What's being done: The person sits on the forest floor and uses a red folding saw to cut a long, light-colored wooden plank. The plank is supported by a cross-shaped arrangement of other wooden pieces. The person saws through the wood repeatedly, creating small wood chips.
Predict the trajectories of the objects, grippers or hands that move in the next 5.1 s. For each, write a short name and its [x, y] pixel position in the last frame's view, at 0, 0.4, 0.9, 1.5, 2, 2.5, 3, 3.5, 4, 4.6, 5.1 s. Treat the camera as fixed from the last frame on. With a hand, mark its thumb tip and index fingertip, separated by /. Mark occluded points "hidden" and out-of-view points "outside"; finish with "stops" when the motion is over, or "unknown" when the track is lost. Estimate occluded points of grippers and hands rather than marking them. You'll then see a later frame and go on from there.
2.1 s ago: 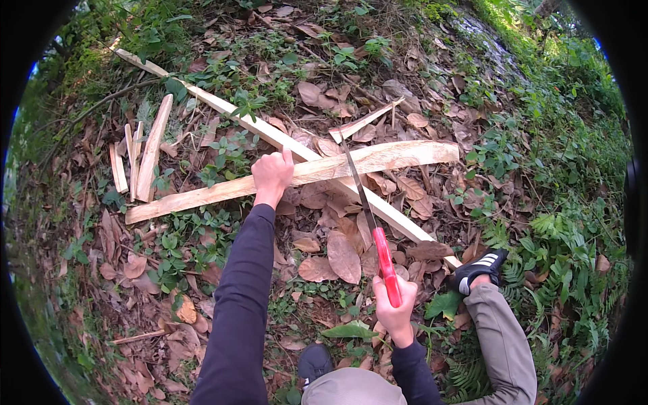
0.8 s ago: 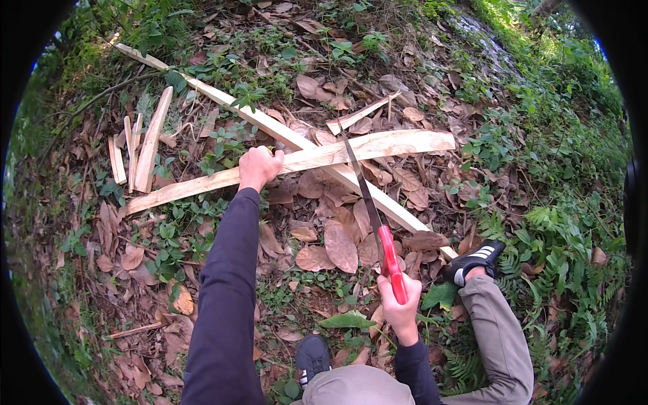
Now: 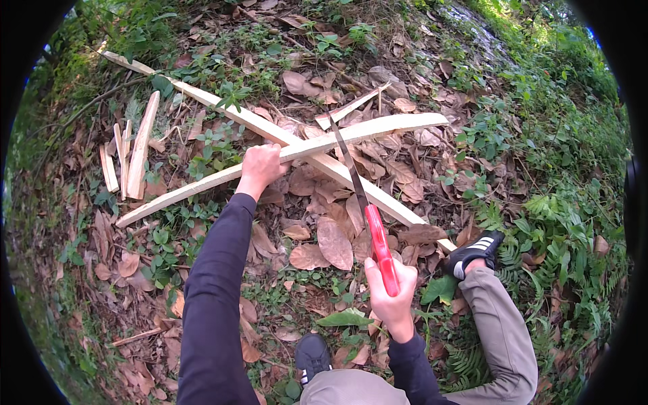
red-handled hand saw: [364, 200] [358, 184] [362, 186] [379, 196] [370, 202] [377, 210] [379, 196] [371, 193] [380, 208] [389, 201] [366, 171]
long wide pale wooden plank: [283, 154] [276, 147] [282, 151] [281, 141] [281, 150] stops
right hand: [367, 263]/[374, 277] [365, 245]/[371, 259] [368, 246]/[371, 259] [386, 252]/[394, 267] [384, 262]/[401, 226] [403, 268]/[410, 234] [413, 247]/[414, 215] [396, 247]/[403, 214] [412, 254]/[412, 224] [423, 232]/[421, 202] [385, 210]/[387, 188]

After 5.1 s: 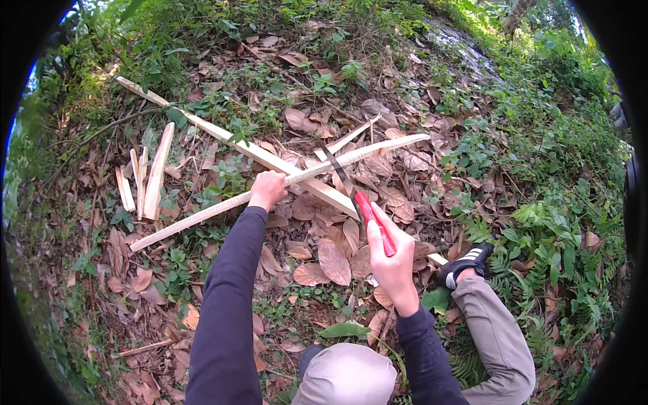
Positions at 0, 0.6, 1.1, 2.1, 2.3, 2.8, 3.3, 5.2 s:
red-handled hand saw: [356, 195] [383, 198] [359, 201] [353, 198] [350, 179] [357, 192] [349, 190] [359, 200]
right hand: [373, 227]/[374, 209] [410, 230]/[407, 211] [381, 232]/[382, 212] [359, 229]/[362, 208] [360, 207]/[361, 189] [376, 217]/[377, 200] [371, 216]/[370, 200] [375, 241]/[379, 249]

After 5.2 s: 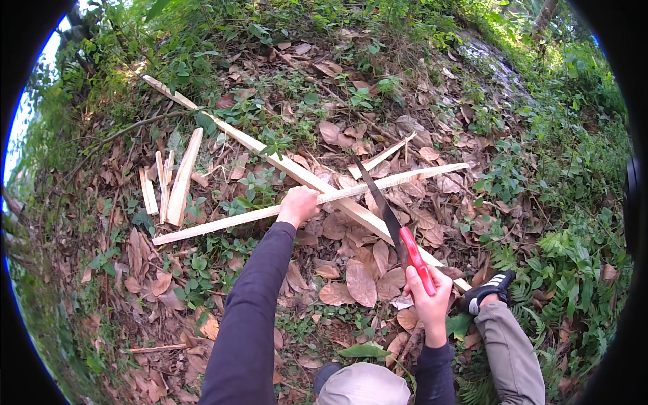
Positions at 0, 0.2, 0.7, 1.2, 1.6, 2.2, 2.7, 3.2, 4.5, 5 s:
red-handled hand saw: [395, 227] [391, 226] [397, 231] [397, 252] [391, 250] [422, 245] [422, 248] [435, 257] [470, 262] [473, 262]
long wide pale wooden plank: [313, 200] [314, 198] [314, 204] [317, 205] [319, 204] [328, 203] [329, 204] [320, 194] [329, 202] [327, 202]
left hand: [316, 205]/[311, 201] [315, 203]/[311, 199] [316, 209]/[312, 202] [326, 219]/[312, 196] [335, 203]/[313, 194] [360, 205]/[362, 190] [331, 209]/[310, 201] [320, 200]/[314, 185] [320, 211]/[315, 196] [323, 209]/[318, 195]
right hand: [408, 270]/[410, 278] [395, 271]/[398, 286] [416, 265]/[421, 271] [411, 288]/[409, 298] [394, 306]/[399, 300] [435, 287]/[434, 291] [431, 293]/[431, 296] [445, 313]/[442, 317] [473, 325]/[467, 331] [478, 326]/[470, 331]

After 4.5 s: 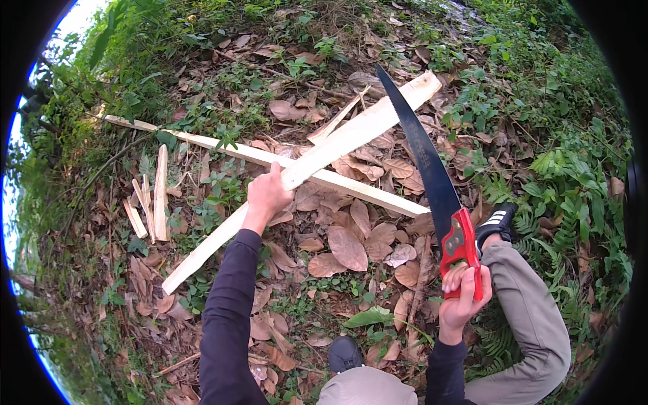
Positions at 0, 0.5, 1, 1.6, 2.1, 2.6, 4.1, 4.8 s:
red-handled hand saw: [446, 199] [449, 199] [444, 197] [445, 196] [407, 211] [386, 219] [383, 216] [369, 212]
long wide pale wooden plank: [293, 177] [291, 177] [282, 177] [284, 186] [282, 190] [284, 189] [291, 179] [290, 180]
left hand: [286, 189]/[278, 175] [288, 185]/[280, 174] [280, 186]/[271, 174] [284, 195]/[275, 180] [287, 201]/[275, 188] [281, 203]/[268, 192] [295, 190]/[280, 176] [281, 192]/[277, 184]
right hand: [468, 271]/[463, 279] [473, 271]/[467, 278] [472, 272]/[465, 282] [467, 269]/[463, 278] [429, 270]/[422, 278] [405, 271]/[409, 280] [392, 270]/[397, 281] [383, 267]/[389, 278]

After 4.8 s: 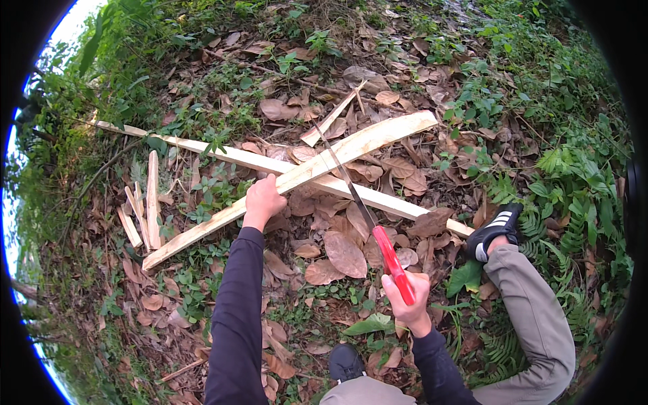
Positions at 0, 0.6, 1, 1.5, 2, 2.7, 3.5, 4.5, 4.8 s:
red-handled hand saw: [369, 220] [359, 222] [357, 216] [368, 230] [358, 214] [364, 216] [362, 204] [363, 216] [369, 213]
right hand: [384, 278]/[391, 289] [377, 278]/[383, 287] [376, 273]/[380, 284] [388, 290]/[392, 298] [376, 273]/[383, 285] [391, 273]/[398, 284] [396, 256]/[406, 271] [391, 274]/[396, 282] [390, 279]/[399, 290]

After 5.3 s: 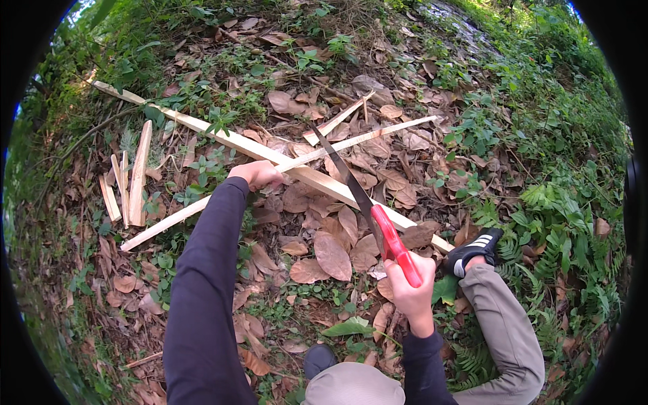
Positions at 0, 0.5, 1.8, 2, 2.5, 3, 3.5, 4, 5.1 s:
left hand: [278, 187]/[270, 188] [291, 174]/[276, 164] [292, 169]/[276, 163] [289, 170]/[276, 165] [284, 167]/[278, 164] [284, 173]/[285, 166] [293, 170]/[284, 161] [292, 167]/[279, 151] [293, 164]/[280, 150]
right hand: [387, 263]/[395, 276] [379, 278]/[383, 288] [397, 261]/[407, 265] [396, 255]/[403, 267] [390, 249]/[395, 263] [391, 228]/[394, 249] [374, 249]/[379, 264] [375, 267]/[380, 277] [372, 259]/[379, 268]

